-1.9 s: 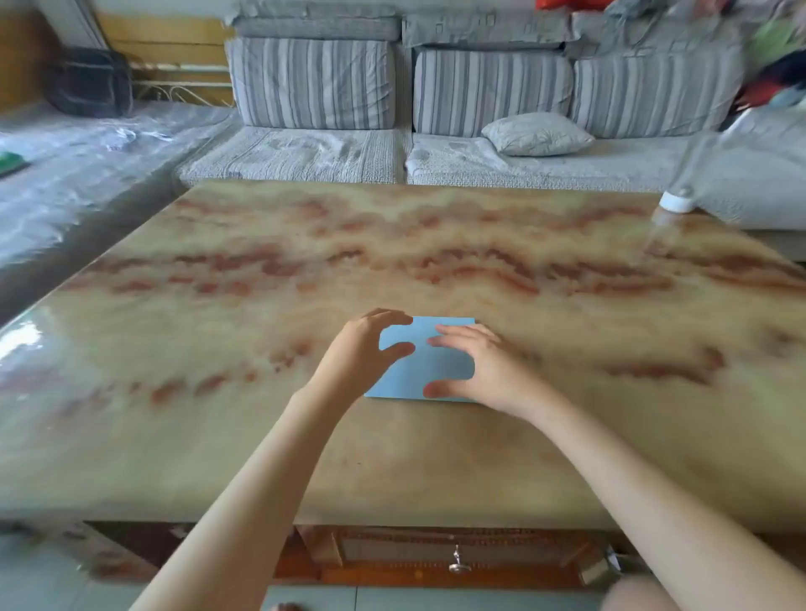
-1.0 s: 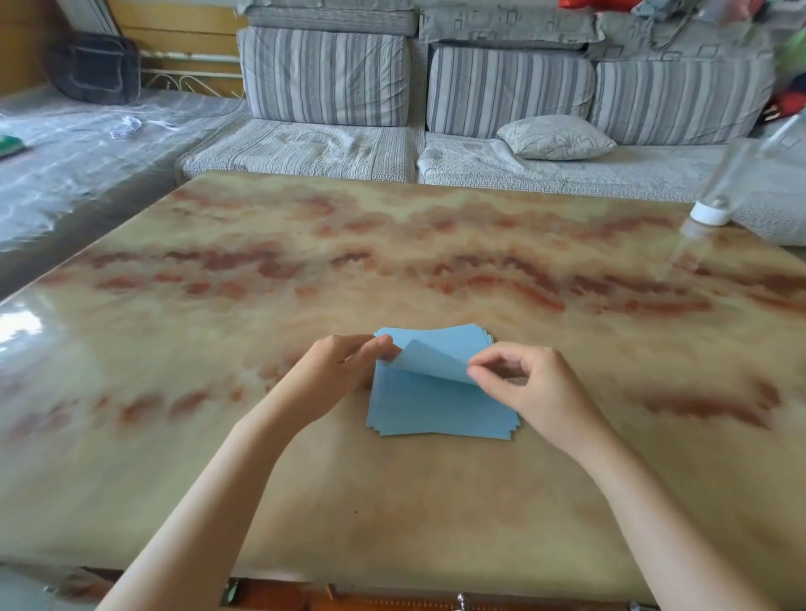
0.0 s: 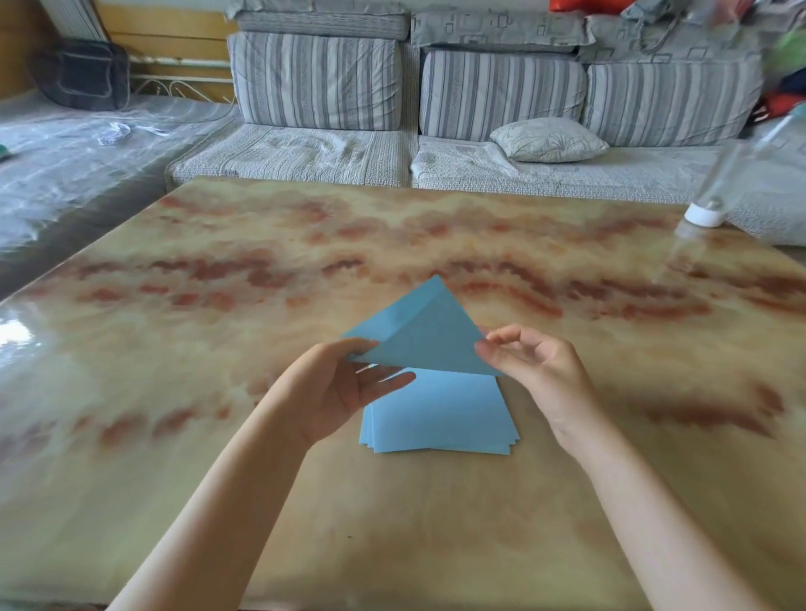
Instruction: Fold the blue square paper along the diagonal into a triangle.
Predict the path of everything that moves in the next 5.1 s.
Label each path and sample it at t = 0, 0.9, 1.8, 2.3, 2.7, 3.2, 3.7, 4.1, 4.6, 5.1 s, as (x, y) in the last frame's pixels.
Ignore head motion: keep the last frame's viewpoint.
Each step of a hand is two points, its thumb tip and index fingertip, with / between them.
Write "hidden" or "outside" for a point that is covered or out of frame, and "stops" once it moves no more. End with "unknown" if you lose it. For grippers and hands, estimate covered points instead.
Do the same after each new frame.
blue square paper sheet: (426, 335) (433, 340) (458, 341) (459, 341) (453, 342) (445, 338) (439, 330) (439, 329) (423, 319) (430, 316)
left hand: (379, 349)/(396, 338) (414, 316)/(418, 312) (417, 310)/(426, 307) (416, 313)/(424, 311) (419, 320)/(418, 327) (406, 314)/(408, 323) (397, 311)/(399, 318) (397, 314)/(399, 320) (384, 314)/(378, 325) (395, 293)/(428, 303)
right hand: (478, 348)/(482, 351) (487, 316)/(487, 309) (448, 339)/(444, 334) (447, 340)/(442, 336) (447, 334)/(441, 338) (472, 334)/(458, 342) (463, 338)/(443, 348) (459, 338)/(443, 352) (446, 349)/(436, 362) (448, 349)/(440, 360)

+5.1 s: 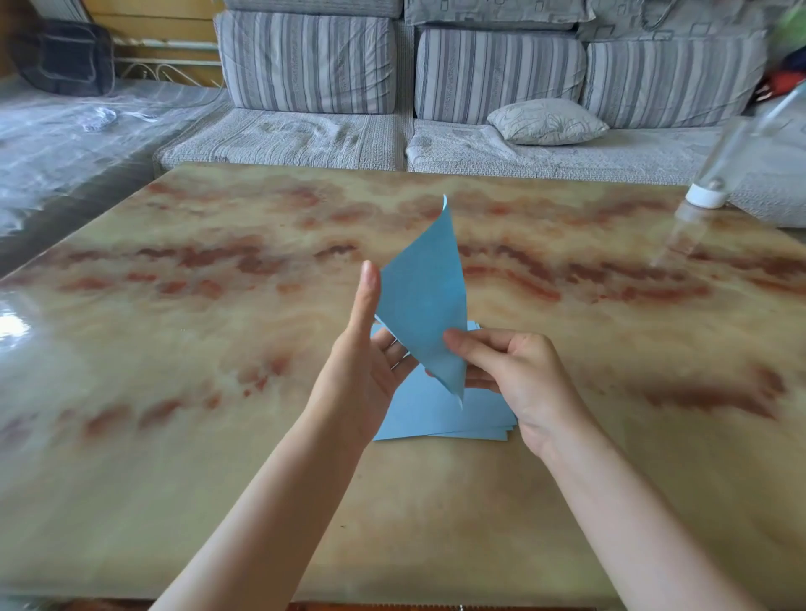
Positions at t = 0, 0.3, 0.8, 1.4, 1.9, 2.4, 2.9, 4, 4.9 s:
blue square paper sheet: (424, 300) (402, 298) (384, 294) (368, 293) (423, 318) (426, 323) (429, 334) (419, 332) (423, 351)
left hand: (387, 276)/(423, 287) (432, 318)/(424, 311) (412, 311)/(398, 308) (395, 303)/(381, 301) (445, 340)/(443, 332) (464, 355)/(458, 336) (471, 361)/(464, 341) (452, 365)/(443, 350) (393, 312)/(407, 322)
right hand: (443, 334)/(436, 346) (430, 343)/(424, 354) (419, 360)/(410, 379) (419, 384)/(418, 408) (451, 329)/(449, 342) (459, 330)/(463, 335) (472, 314)/(471, 313) (518, 280)/(486, 313) (428, 382)/(413, 345)

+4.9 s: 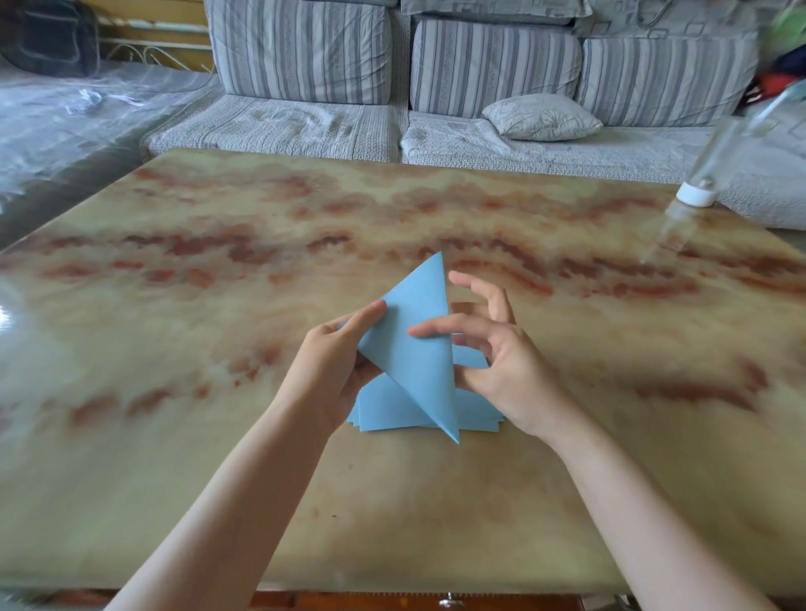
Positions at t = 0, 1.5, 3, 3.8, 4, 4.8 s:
blue square paper sheet: (417, 343) (424, 352) (444, 345) (441, 332) (442, 332) (450, 342)
left hand: (386, 303)/(401, 313) (400, 305)/(405, 287) (400, 299)/(409, 294) (386, 298)/(399, 289) (384, 299)/(396, 292) (395, 302)/(404, 299)
right hand: (421, 373)/(407, 335) (436, 329)/(440, 323) (446, 315)/(451, 315) (471, 298)/(458, 300) (471, 296)/(461, 304) (456, 310)/(456, 316)

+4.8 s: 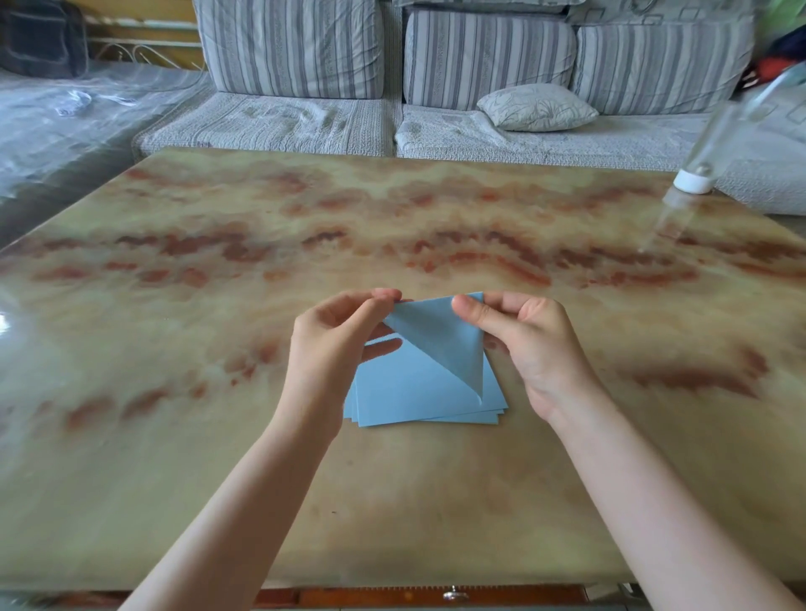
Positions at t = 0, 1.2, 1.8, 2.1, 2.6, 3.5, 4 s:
blue square paper sheet: (447, 334) (436, 343) (418, 365) (410, 363) (404, 355) (390, 346) (415, 369)
left hand: (390, 295)/(399, 292) (414, 310)/(414, 319) (429, 307)/(425, 320) (419, 302)/(416, 315) (408, 292)/(404, 308) (384, 287)/(381, 304) (423, 306)/(420, 320)
right hand: (452, 302)/(452, 308) (451, 311)/(451, 317) (414, 326)/(420, 335) (416, 340)/(425, 352) (424, 346)/(443, 377) (451, 310)/(483, 380) (417, 333)/(419, 342)

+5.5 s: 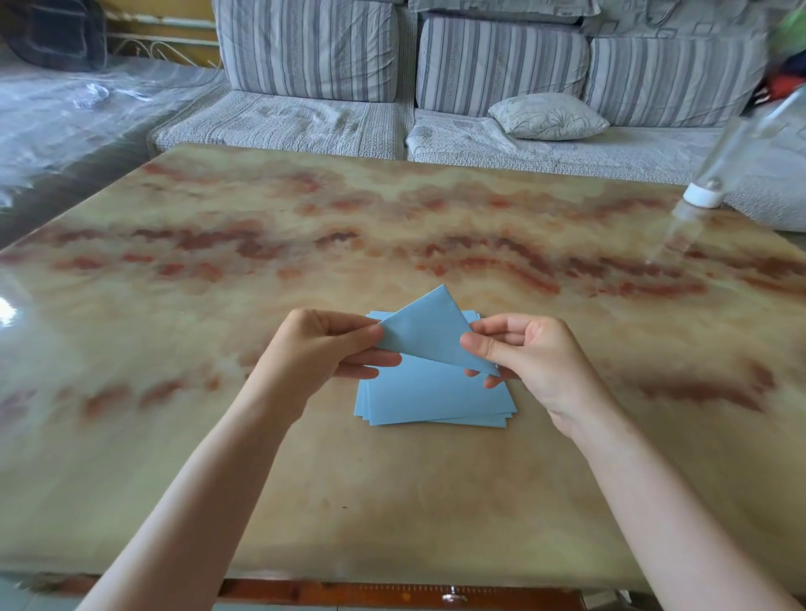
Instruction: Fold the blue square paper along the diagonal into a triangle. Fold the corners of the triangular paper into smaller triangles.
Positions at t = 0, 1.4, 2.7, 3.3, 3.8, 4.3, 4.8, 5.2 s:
blue square paper sheet: (432, 331) (421, 282) stops
blue square paper sheet: (433, 388) (420, 358) (429, 373) (414, 369) (419, 316) (420, 323) (421, 326) (405, 344)
left hand: (382, 332)/(391, 329) (429, 410)/(439, 367) (374, 323)/(357, 383) (383, 366)/(394, 359) (367, 338)/(387, 330) (423, 314)/(412, 326) (412, 333)/(413, 335) (402, 315)/(409, 292)
right hand: (459, 338)/(463, 335) (440, 347)/(439, 336) (474, 346)/(460, 332) (468, 369)/(456, 357) (480, 349)/(476, 348) (465, 340)/(466, 343) (464, 333)/(467, 319) (452, 342)/(453, 323)

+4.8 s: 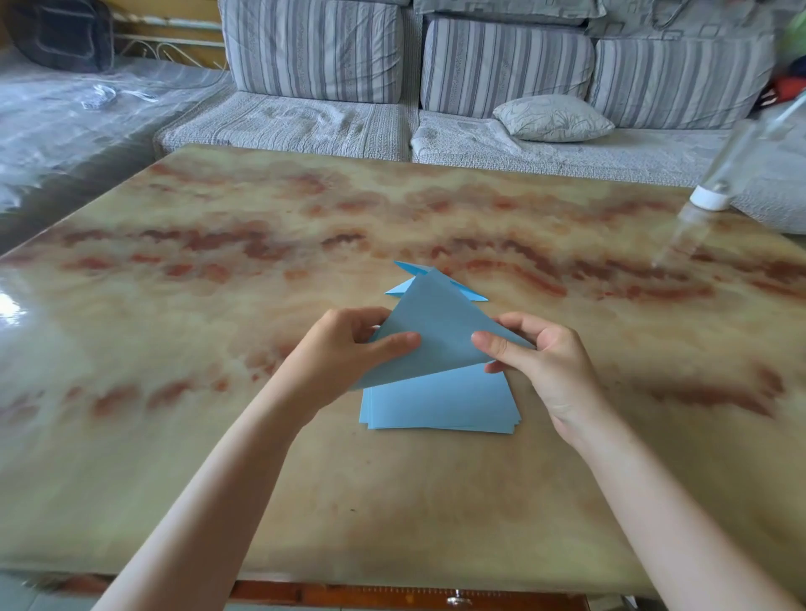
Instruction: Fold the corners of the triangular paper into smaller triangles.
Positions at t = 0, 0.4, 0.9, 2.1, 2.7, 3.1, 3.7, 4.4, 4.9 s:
blue square paper sheet: (436, 330) (420, 348) (432, 332) (450, 330) (450, 330) (451, 329) (445, 322) (415, 304) (436, 316)
left hand: (420, 336)/(421, 337) (411, 318)/(418, 295) (416, 302)/(415, 295) (407, 297)/(417, 291) (404, 297)/(416, 290) (405, 299)/(417, 295) (411, 302)/(397, 323) (378, 288)/(371, 301) (402, 298)/(394, 315)
right hand: (472, 336)/(476, 322) (461, 345)/(462, 326) (425, 332)/(424, 320) (439, 330)/(434, 317) (438, 330)/(436, 317) (438, 331)/(433, 317) (449, 313)/(431, 321) (504, 284)/(466, 312) (459, 314)/(444, 324)

